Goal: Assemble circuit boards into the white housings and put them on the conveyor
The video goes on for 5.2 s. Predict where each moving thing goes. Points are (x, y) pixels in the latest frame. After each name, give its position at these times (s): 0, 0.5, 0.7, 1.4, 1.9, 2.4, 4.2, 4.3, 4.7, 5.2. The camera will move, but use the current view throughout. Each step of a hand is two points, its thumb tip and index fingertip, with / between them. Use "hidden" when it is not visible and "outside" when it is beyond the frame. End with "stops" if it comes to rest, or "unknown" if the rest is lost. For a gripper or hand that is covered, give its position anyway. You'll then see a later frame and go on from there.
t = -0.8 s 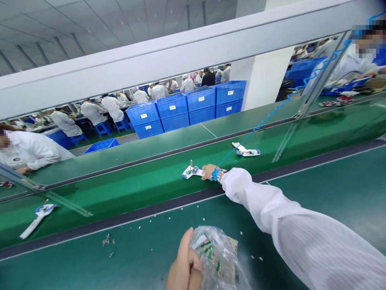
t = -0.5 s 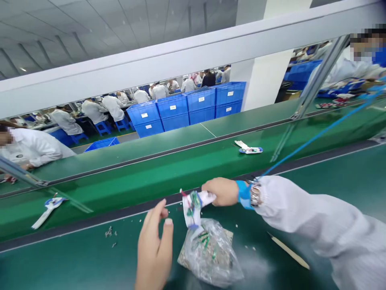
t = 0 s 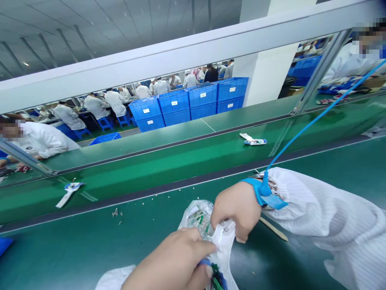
white and blue housing with circuit board: (222, 258) (226, 283) (207, 243) (201, 246) (204, 268) (205, 276) outside outside (220, 289) (220, 274)
left hand: (205, 268)/(226, 270) (192, 281)/(207, 262) (184, 236)/(199, 229) (189, 243)/(191, 232) (190, 260)/(194, 256) (188, 280)/(188, 233) unknown
right hand: (244, 241)/(234, 243) (250, 272)/(218, 250) (206, 189)/(198, 189) (199, 222)/(198, 239) (200, 248)/(200, 270) (205, 262)/outside outside outside (230, 289)/outside outside

